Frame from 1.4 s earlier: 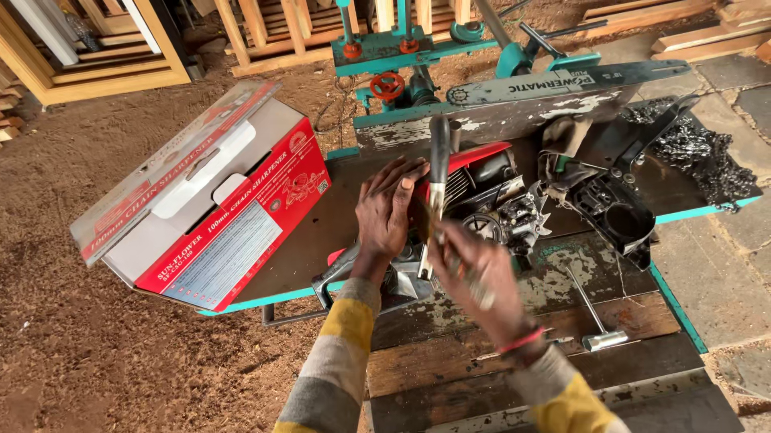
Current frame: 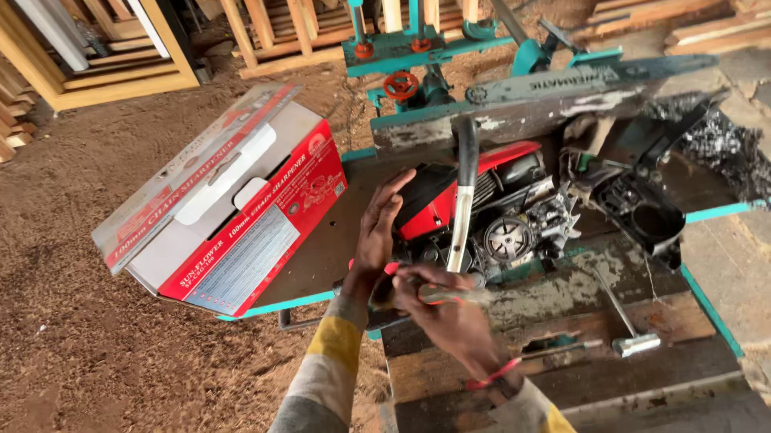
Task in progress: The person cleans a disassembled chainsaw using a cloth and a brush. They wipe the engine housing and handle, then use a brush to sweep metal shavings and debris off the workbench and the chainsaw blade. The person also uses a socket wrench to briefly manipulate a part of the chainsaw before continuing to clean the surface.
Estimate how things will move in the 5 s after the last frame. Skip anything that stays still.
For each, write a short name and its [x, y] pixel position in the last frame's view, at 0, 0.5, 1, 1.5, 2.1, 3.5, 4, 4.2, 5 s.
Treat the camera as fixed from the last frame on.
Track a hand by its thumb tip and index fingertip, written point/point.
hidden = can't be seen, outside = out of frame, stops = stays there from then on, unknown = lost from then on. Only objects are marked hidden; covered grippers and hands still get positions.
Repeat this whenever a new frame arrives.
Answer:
paint brush with worn handle: [430, 292] [481, 301] [541, 270] [533, 269] [496, 272] [490, 280] [487, 282] [486, 283] [519, 278]
right hand: [414, 280]/[406, 274] [440, 275]/[439, 260] [504, 253]/[497, 246] [498, 239]/[510, 215] [471, 258]/[476, 232] [468, 268]/[472, 245] [466, 273]/[469, 253] [465, 276]/[467, 257] [488, 250]/[490, 236]

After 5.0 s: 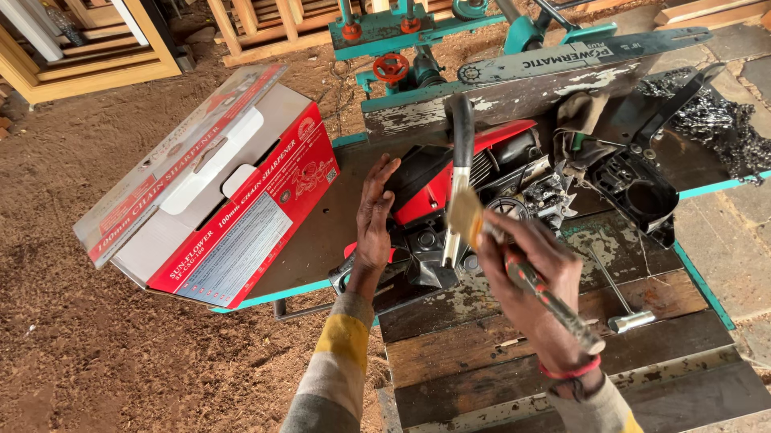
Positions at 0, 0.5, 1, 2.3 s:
paint brush with worn handle: [518, 265] [525, 266] [517, 258] [511, 303]
left hand: [386, 193]/[396, 163] [389, 194]/[397, 163] [413, 197]/[384, 169] [420, 189]/[379, 166]
right hand: [486, 237]/[489, 222] [483, 255]/[477, 249] [490, 249]/[488, 229] [480, 297]/[474, 279]

